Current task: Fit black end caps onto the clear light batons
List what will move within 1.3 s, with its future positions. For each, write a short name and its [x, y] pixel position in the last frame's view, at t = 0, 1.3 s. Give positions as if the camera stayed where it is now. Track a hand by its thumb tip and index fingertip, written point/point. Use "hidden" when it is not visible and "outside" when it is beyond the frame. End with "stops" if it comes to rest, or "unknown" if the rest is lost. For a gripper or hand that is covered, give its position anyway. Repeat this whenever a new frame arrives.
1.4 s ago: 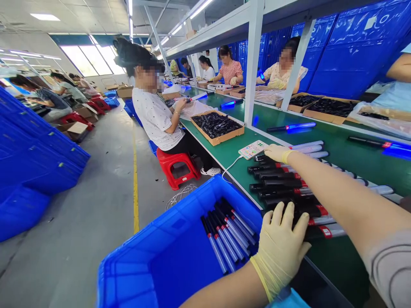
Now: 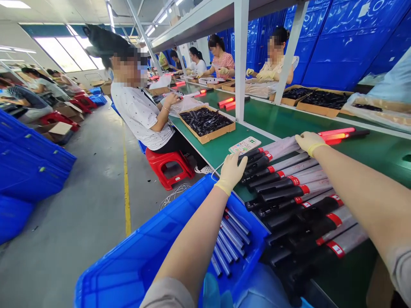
bunch of clear batons with black handles: [270, 154] [256, 165]
left hand: [246, 157]/[241, 152] [235, 166]/[238, 164]

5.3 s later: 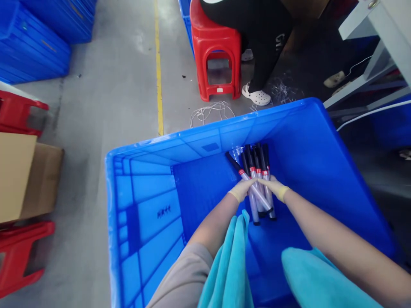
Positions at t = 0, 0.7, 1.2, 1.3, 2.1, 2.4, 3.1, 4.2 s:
bunch of clear batons with black handles: [256, 180] [261, 197] hidden hidden hidden hidden hidden hidden
left hand: [259, 179]/[260, 179] [264, 203]/[267, 188] unknown
right hand: [258, 177]/[258, 177] [257, 196]/[254, 180] unknown

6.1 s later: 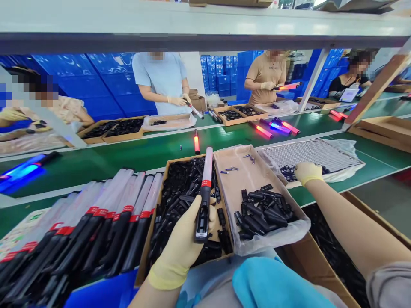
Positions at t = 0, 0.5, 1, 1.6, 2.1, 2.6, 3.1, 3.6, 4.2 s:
clear light baton with black handle: [206, 185] [231, 185] [228, 183] [239, 190] [235, 189] [226, 188] [231, 186] [234, 185] [235, 188]
left hand: [203, 196]/[216, 201] [229, 193]/[244, 200] [228, 191]/[241, 196] [240, 198]/[252, 202] [237, 198]/[248, 201] [229, 195]/[238, 195] [228, 193]/[242, 195] [237, 191]/[247, 196] [247, 196]/[251, 192]
right hand: [292, 172]/[298, 171] [289, 173]/[290, 172] [287, 175]/[290, 174] [268, 232]/[257, 233] [255, 227]/[253, 225] [257, 260]/[241, 215] [295, 169]/[293, 170] unknown

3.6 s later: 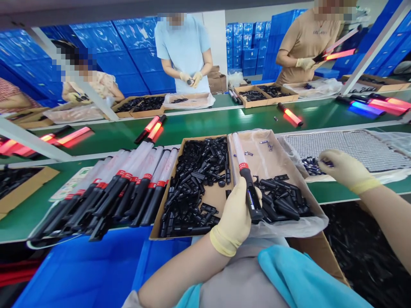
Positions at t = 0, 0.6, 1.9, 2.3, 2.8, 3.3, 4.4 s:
clear light baton with black handle: [244, 168] [242, 171] [233, 163] [233, 168] [233, 167] hidden [225, 164]
small blue battery: hidden hidden hidden [308, 163] [225, 193] hidden hidden
left hand: [246, 174]/[256, 181] [257, 181]/[261, 178] [236, 171]/[243, 170] [234, 175]/[240, 177] [221, 182]/[230, 186] unknown

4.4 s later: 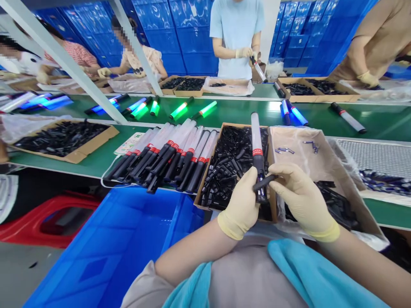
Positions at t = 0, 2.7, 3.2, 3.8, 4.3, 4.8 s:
clear light baton with black handle: [258, 154] outside stops
clear light baton with black handle: hidden hidden [208, 128] [301, 170] [304, 165] [303, 158]
left hand: [263, 170]/[264, 172] [161, 158]/[155, 158] [209, 149]/[200, 143] [300, 181]/[295, 191] [299, 170]/[303, 186] [313, 169]/[316, 176]
right hand: [272, 181]/[269, 174] [281, 117]/[287, 118] unknown

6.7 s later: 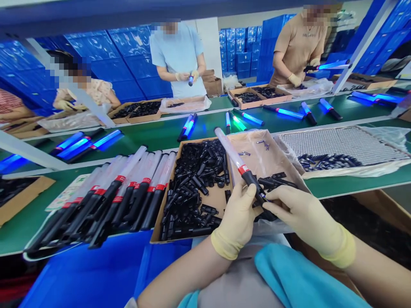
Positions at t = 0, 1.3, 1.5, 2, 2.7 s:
clear light baton with black handle: [244, 170] [236, 168] [227, 172] [204, 179] [134, 188]
small blue battery: hidden [279, 175] [251, 186] [220, 199] [161, 204]
left hand: [254, 182]/[255, 178] [241, 175]/[246, 179] [237, 180]/[241, 183] [211, 188]/[218, 190] [145, 194]/[152, 194]
right hand: [268, 202]/[268, 205] [278, 180]/[278, 175] [251, 194]/[242, 178] [221, 204]/[218, 197] [196, 181]/[198, 183]

